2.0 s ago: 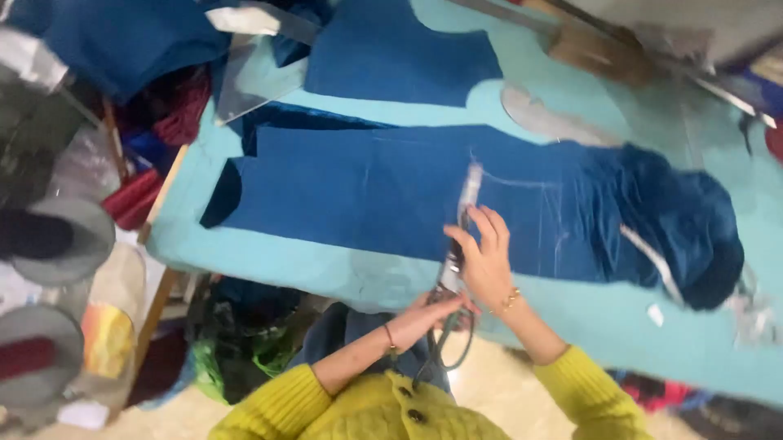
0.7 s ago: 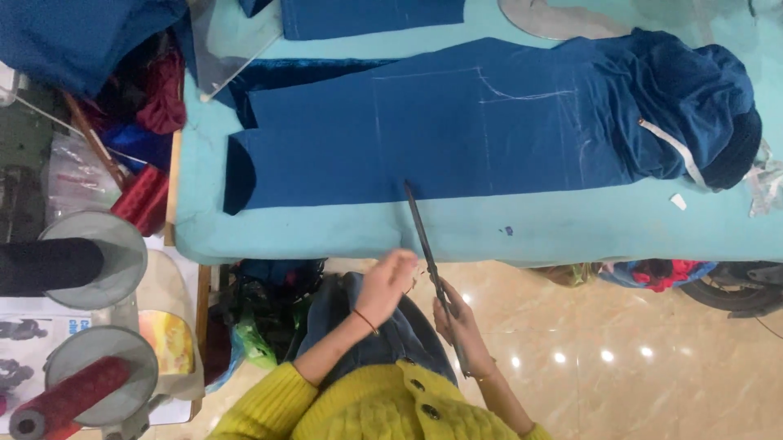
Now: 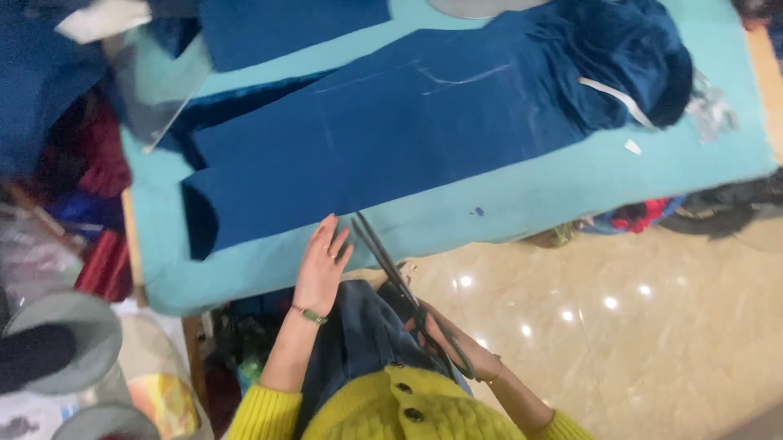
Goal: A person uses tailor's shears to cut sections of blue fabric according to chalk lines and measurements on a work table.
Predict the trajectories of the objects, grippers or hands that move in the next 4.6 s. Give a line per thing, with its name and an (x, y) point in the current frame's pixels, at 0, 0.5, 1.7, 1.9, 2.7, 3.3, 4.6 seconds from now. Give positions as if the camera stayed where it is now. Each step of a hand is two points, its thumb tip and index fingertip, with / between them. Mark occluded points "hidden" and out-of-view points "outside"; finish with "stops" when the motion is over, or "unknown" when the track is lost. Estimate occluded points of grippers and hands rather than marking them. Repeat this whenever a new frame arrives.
large tailor's shears: (406, 293) (399, 283) (364, 254) (363, 255) (366, 254) (356, 228) (336, 183)
left hand: (324, 233)/(328, 216) (307, 229)/(323, 212) (321, 222)/(336, 206) (321, 222)/(335, 206) (321, 221)/(334, 205) (318, 221)/(332, 205) (301, 223)/(326, 206)
right hand: (426, 319)/(406, 299) (411, 304)/(401, 281) (368, 269)/(368, 263) (366, 268)/(365, 261) (371, 268)/(364, 266) (355, 239)/(354, 250) (322, 182)/(330, 203)

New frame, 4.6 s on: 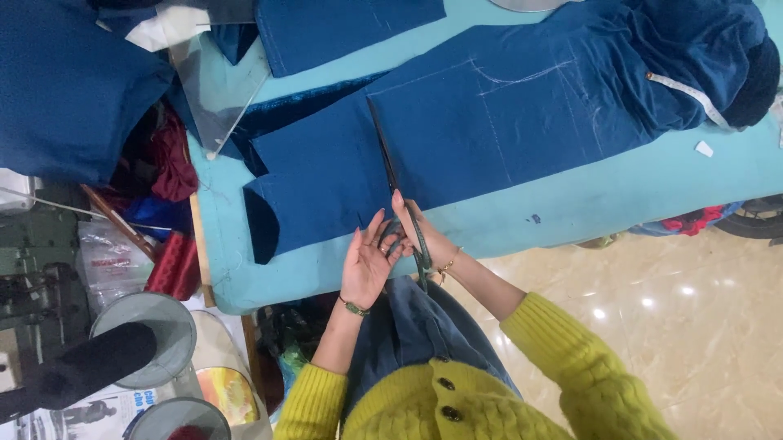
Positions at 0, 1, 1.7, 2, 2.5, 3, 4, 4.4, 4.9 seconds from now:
large tailor's shears: (396, 191) (386, 164) (402, 162) (490, 169) (638, 222) (675, 248) (660, 212) (663, 211) (652, 197)
left hand: (358, 228)/(381, 211) (359, 231)/(382, 212) (362, 231)/(382, 212) (373, 233)/(391, 219) (434, 190)/(420, 171) (595, 200)/(604, 175) (609, 188)/(609, 159) (612, 187)/(613, 156) (608, 187)/(611, 153)
right hand: (387, 192)/(386, 209) (385, 159)/(384, 181) (407, 147)/(393, 181) (508, 171)/(480, 196) (656, 232)/(615, 232) (710, 255)/(649, 258) (677, 218)/(647, 217) (675, 214)/(645, 215) (667, 199)/(635, 208)

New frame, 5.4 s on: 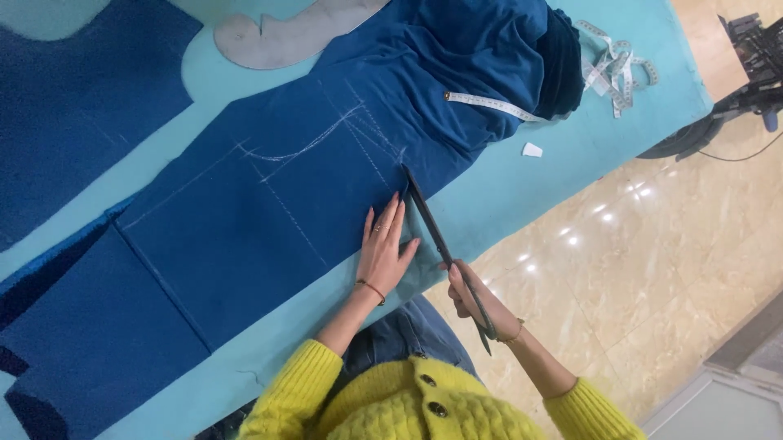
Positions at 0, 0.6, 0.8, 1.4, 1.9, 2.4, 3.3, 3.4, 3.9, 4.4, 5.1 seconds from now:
large tailor's shears: (445, 257) (426, 260) (418, 257) (397, 255) (388, 251) (385, 246) (446, 230) (457, 210) (460, 177) (456, 175) (442, 160)
left hand: (418, 238)/(405, 203) (401, 229)/(384, 195) (394, 223)/(381, 190) (361, 205)/(362, 185) (354, 205)/(360, 185) (352, 206)/(359, 185) (392, 216)/(386, 197) (398, 204)/(387, 192) (401, 193)/(386, 183) (400, 188)/(381, 169) (402, 190)/(382, 171)
right hand: (451, 261)/(437, 277) (432, 262)/(413, 276) (423, 260)/(404, 271) (400, 254)/(382, 265) (388, 249)/(372, 262) (385, 244)/(368, 257) (455, 225)/(436, 247) (467, 213)/(450, 229) (471, 184)/(459, 196) (478, 193)/(451, 189) (447, 168)/(442, 167)

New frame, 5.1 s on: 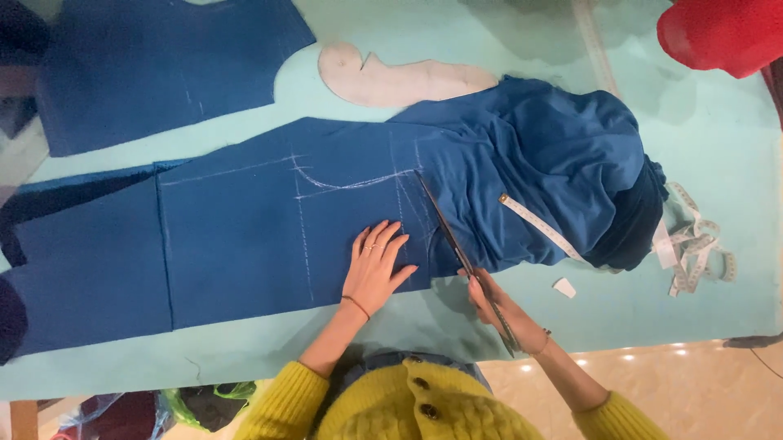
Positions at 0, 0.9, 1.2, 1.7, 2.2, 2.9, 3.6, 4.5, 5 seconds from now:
large tailor's shears: (465, 262) (459, 249) (459, 249) (492, 229) (504, 132) (474, 130) (468, 136) (450, 153) (449, 163)
left hand: (417, 265)/(406, 238) (417, 264)/(406, 236) (418, 264)/(407, 236) (454, 248)/(439, 205) (457, 228)/(423, 187) (455, 223)/(417, 185) (455, 224)/(417, 186) (449, 224)/(415, 187) (452, 229)/(419, 188)
right hand: (464, 276)/(464, 265) (460, 259)/(449, 265) (459, 259)/(450, 270) (497, 238)/(488, 231) (525, 146)/(490, 131) (494, 139)/(460, 134) (486, 145)/(453, 137) (453, 168)/(444, 150) (453, 173)/(446, 162)

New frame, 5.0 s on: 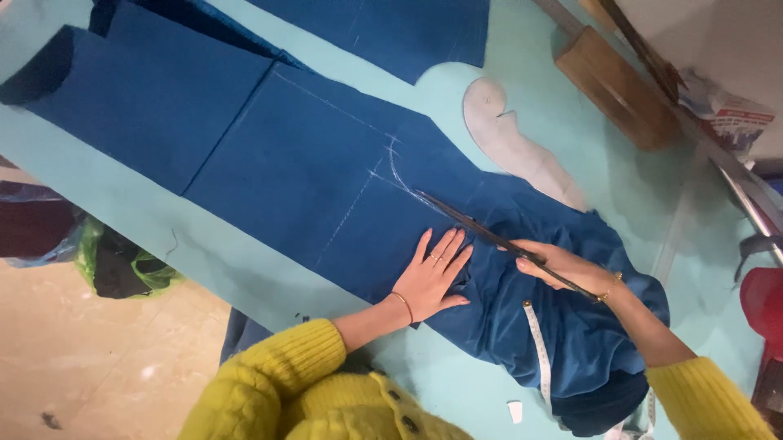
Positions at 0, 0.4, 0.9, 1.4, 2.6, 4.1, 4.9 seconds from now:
large tailor's shears: (509, 246) (490, 244) (468, 246) (454, 247) (434, 246) (369, 211) (374, 212)
left hand: (468, 298)/(471, 246) (462, 305)/(474, 253) (448, 315)/(465, 267) (419, 327)/(442, 286) (373, 317)/(399, 279) (350, 300)/(372, 268) (350, 291)/(368, 275)
right hand: (510, 257)/(503, 241) (490, 259)/(488, 245) (457, 256)/(464, 248) (446, 257)/(445, 265) (428, 249)/(429, 275) (363, 207)/(348, 239) (380, 200)/(354, 232)

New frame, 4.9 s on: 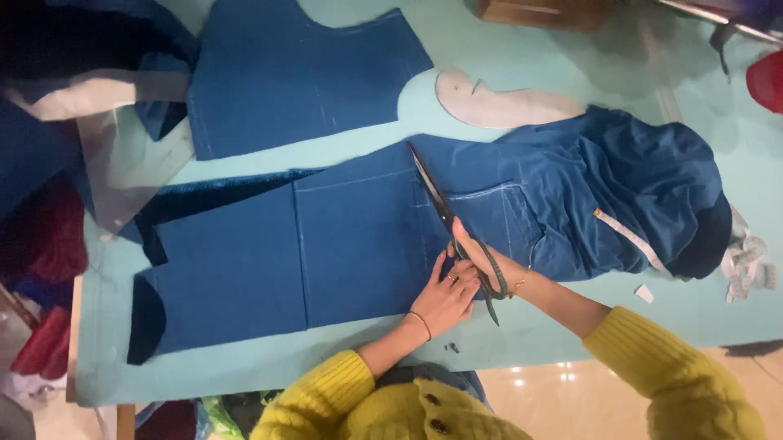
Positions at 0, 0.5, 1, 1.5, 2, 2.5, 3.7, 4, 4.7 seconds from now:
large tailor's shears: (454, 230) (502, 221) (548, 240) (556, 242) (544, 231) (550, 237) (534, 234) (510, 229) (488, 222)
chalk-marked blue fabric panel: (404, 242) (410, 232) (416, 271) (416, 282) stops
left hand: (475, 297)/(479, 276) (494, 274)/(503, 261) (463, 353)/(488, 325) (484, 364)/(498, 339) (497, 305)/(479, 273) (473, 224)/(451, 193) (509, 248)/(472, 223) stops
right hand: (455, 218)/(446, 254) (512, 210)/(493, 242) (570, 232)/(533, 250) (584, 251)/(549, 247) (565, 241)/(539, 228) (575, 250)/(547, 236) (549, 243)/(526, 235) (525, 243)/(501, 233) (495, 234)/(485, 237)

